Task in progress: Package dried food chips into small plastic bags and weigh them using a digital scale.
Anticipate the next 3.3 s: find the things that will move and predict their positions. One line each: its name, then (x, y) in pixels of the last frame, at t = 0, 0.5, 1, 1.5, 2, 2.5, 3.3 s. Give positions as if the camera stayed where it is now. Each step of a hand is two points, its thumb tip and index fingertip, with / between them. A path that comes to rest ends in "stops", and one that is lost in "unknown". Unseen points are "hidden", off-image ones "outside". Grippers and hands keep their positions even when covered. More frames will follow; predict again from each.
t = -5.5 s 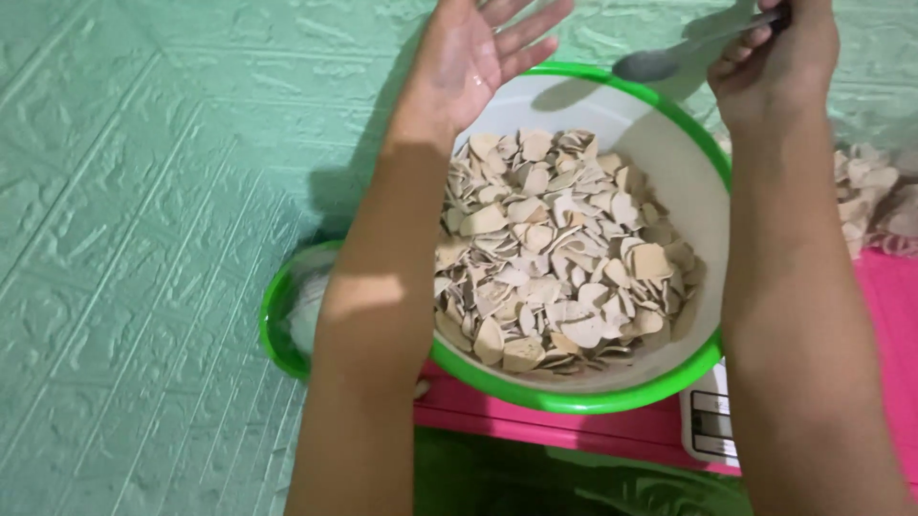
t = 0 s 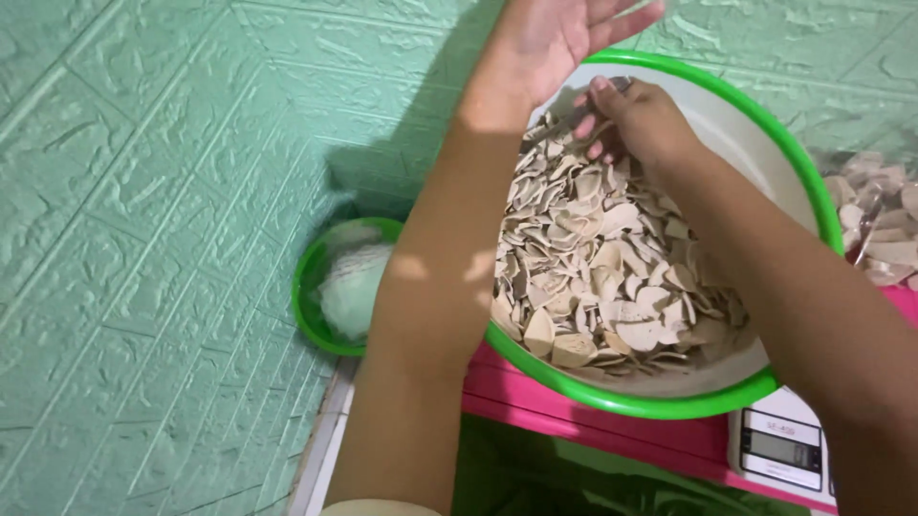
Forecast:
metal spoon: (562, 120) (554, 140) (564, 123) (695, 82) (844, 30) (800, 2) outside
small clear plastic bag: hidden hidden (585, 14) outside (614, 23) (664, 35) outside
right hand: (594, 79)/(575, 110) (558, 106)/(550, 140) (589, 82)/(576, 105) outside/(746, 22) outside outside outside

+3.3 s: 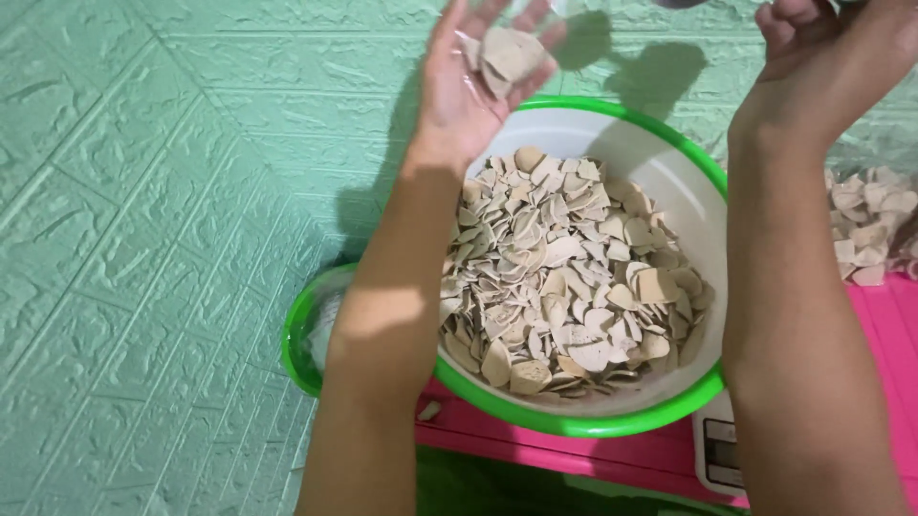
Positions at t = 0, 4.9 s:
metal spoon: (688, 3) (495, 190)
right hand: outside (508, 151)/(491, 172)

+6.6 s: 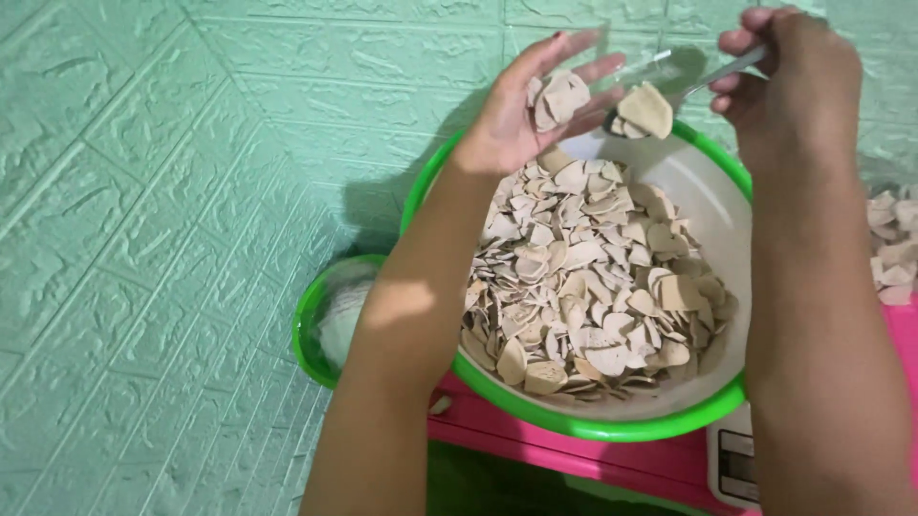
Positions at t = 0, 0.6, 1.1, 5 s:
metal spoon: (700, 85) (696, 54) (707, 6) (515, 182)
small clear plastic bag: (571, 90) (599, 108) (492, 33) (459, 41)
left hand: (563, 38)/(604, 32) (596, 61)/(641, 77) (433, 0)/outside (418, 1)/outside
right hand: (775, 25)/(749, 21) outside outside (541, 146)/(528, 168)

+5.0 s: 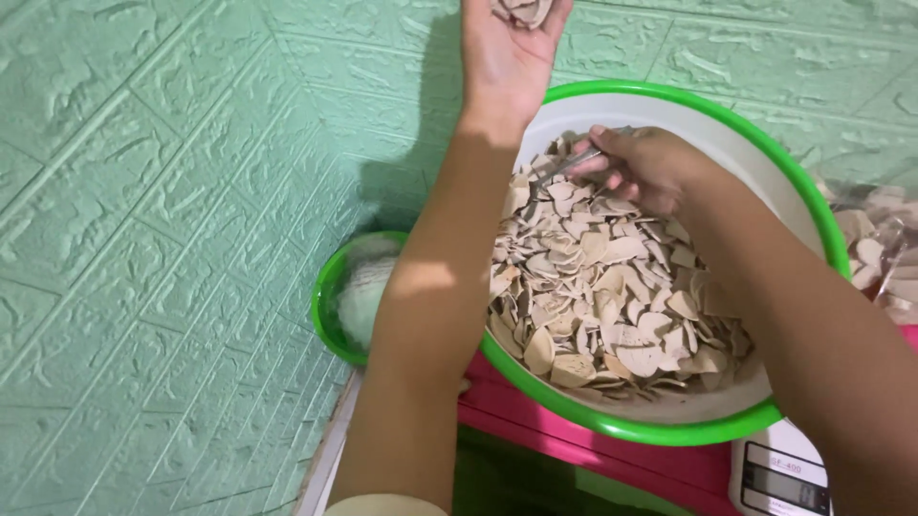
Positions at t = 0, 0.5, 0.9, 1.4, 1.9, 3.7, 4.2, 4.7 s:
metal spoon: (559, 168) (640, 116) (786, 44) (816, 17) outside (583, 165) (578, 170) (570, 164)
small clear plastic bag: (524, 10) (550, 9) (641, 61) (671, 81) outside hidden hidden hidden
left hand: outside outside (619, 15)/(672, 25) (653, 47)/(686, 53) outside unknown
right hand: (592, 131)/(576, 153) (694, 58)/(670, 88) outside/(867, 8) outside outside (608, 128)/(588, 144) (607, 129)/(586, 148) (612, 122)/(591, 138)

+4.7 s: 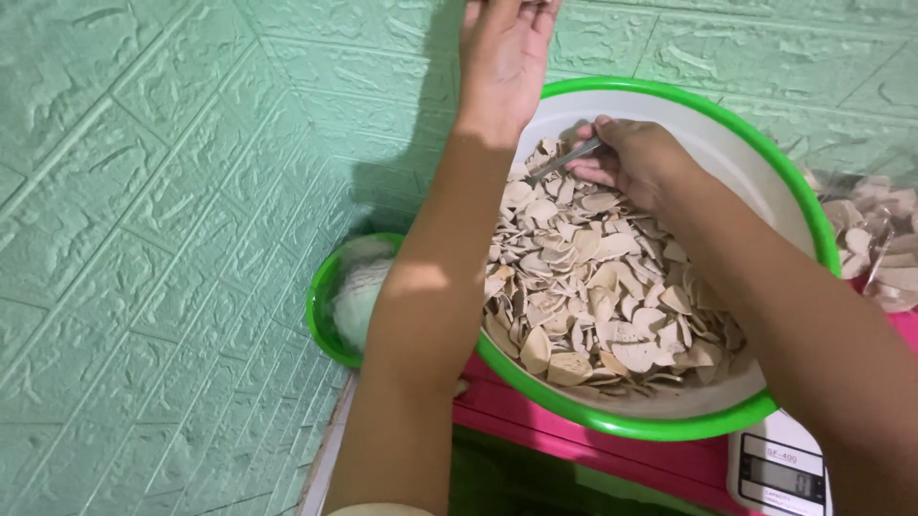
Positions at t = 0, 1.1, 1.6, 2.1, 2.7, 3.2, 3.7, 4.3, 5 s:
metal spoon: (559, 162) (840, 38) (802, 42) outside (618, 114) (614, 106) (582, 131) (574, 142) (574, 153)
small clear plastic bag: hidden (628, 87) (639, 97) (622, 15) (569, 12) (582, 18) (583, 26) (582, 23) (569, 10)
left hand: outside (637, 105)/(641, 82) (644, 119)/(650, 89) (619, 43)/(616, 37) outside outside outside outside outside
right hand: (600, 119)/(579, 135) outside outside outside (649, 61)/(632, 78) (646, 60)/(631, 68) (621, 86)/(604, 100) (598, 102)/(583, 106) (619, 109)/(600, 121)

